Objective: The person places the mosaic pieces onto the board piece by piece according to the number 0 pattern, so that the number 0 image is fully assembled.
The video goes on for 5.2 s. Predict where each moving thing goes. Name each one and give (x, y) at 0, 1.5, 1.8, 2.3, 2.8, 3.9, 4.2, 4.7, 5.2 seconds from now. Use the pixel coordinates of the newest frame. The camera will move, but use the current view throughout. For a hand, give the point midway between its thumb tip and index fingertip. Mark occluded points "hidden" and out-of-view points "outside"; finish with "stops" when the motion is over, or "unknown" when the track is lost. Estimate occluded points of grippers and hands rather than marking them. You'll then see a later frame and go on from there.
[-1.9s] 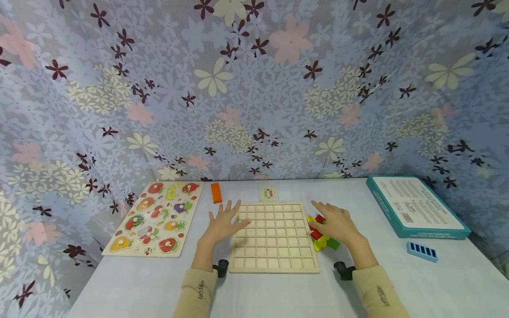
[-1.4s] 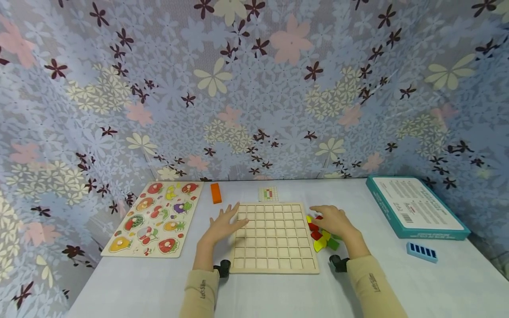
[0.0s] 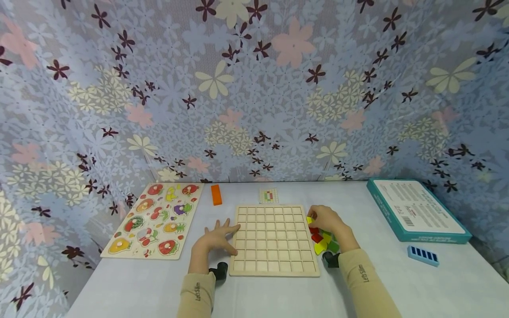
yellow quarter-circle mosaic tile: (310, 220) (295, 213) (290, 212) (283, 213) (274, 214) (262, 214) (261, 215) stops
right hand: (314, 221) (300, 211) (294, 210) (287, 210) (280, 211) (268, 211) (267, 212) stops

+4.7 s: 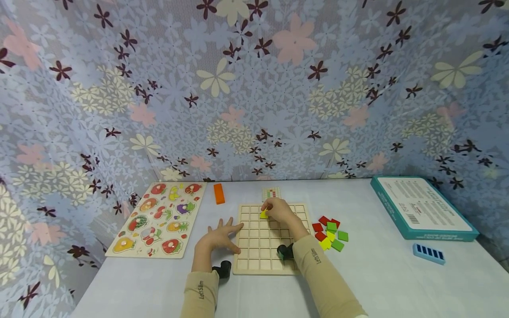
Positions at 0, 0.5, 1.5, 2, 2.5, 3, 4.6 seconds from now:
right hand: (270, 212) (269, 213) (270, 211) (275, 212) (284, 212) (293, 213) (323, 232)

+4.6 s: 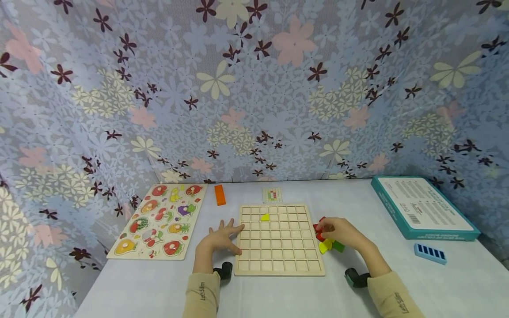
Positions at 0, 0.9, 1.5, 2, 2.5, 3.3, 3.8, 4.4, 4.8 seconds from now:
yellow quarter-circle mosaic tile: (328, 243) (329, 239) (330, 238) (333, 239) (332, 230) (318, 221) (304, 217) (291, 211) (289, 209)
right hand: (324, 233) (335, 238) (335, 239) (339, 239) (337, 230) (323, 221) (310, 216) (298, 210) (295, 207)

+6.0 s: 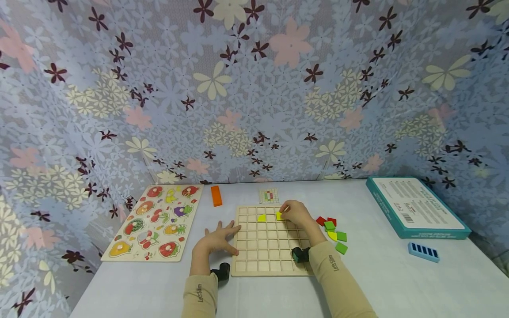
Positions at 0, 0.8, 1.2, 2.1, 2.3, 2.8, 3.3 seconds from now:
right hand: (286, 213) (286, 215) (288, 214) (304, 213) (307, 213) (318, 216) (324, 219)

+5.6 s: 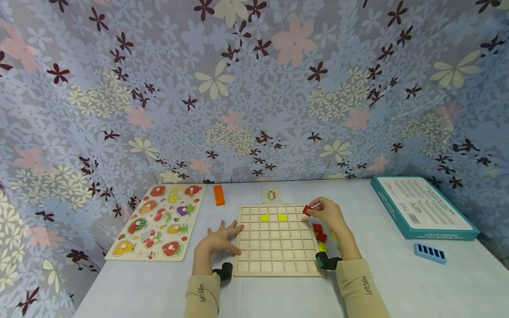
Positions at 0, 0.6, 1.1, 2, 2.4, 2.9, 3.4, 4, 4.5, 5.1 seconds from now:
red square mosaic tile: (307, 210) (296, 212) (286, 211) (276, 215) stops
right hand: (314, 208) (302, 209) (293, 207) (283, 211) (280, 212) (280, 212) (280, 215) (283, 210) (295, 209) (310, 214)

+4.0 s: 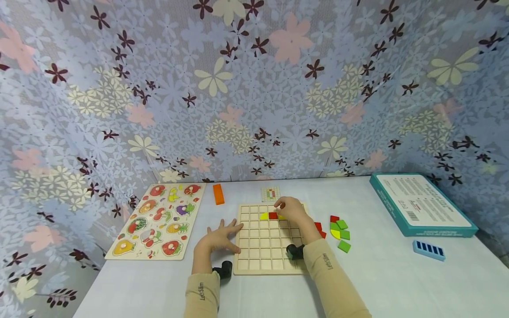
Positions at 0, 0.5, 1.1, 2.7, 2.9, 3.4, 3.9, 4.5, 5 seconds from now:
red square mosaic tile: (318, 226) (318, 226) (318, 226) (319, 217) (315, 212) (310, 211) (299, 213) (289, 217) (284, 221)
right hand: (282, 209) (294, 208) (309, 212) (324, 214) (321, 210) (317, 209) (306, 209) (295, 214) (290, 216)

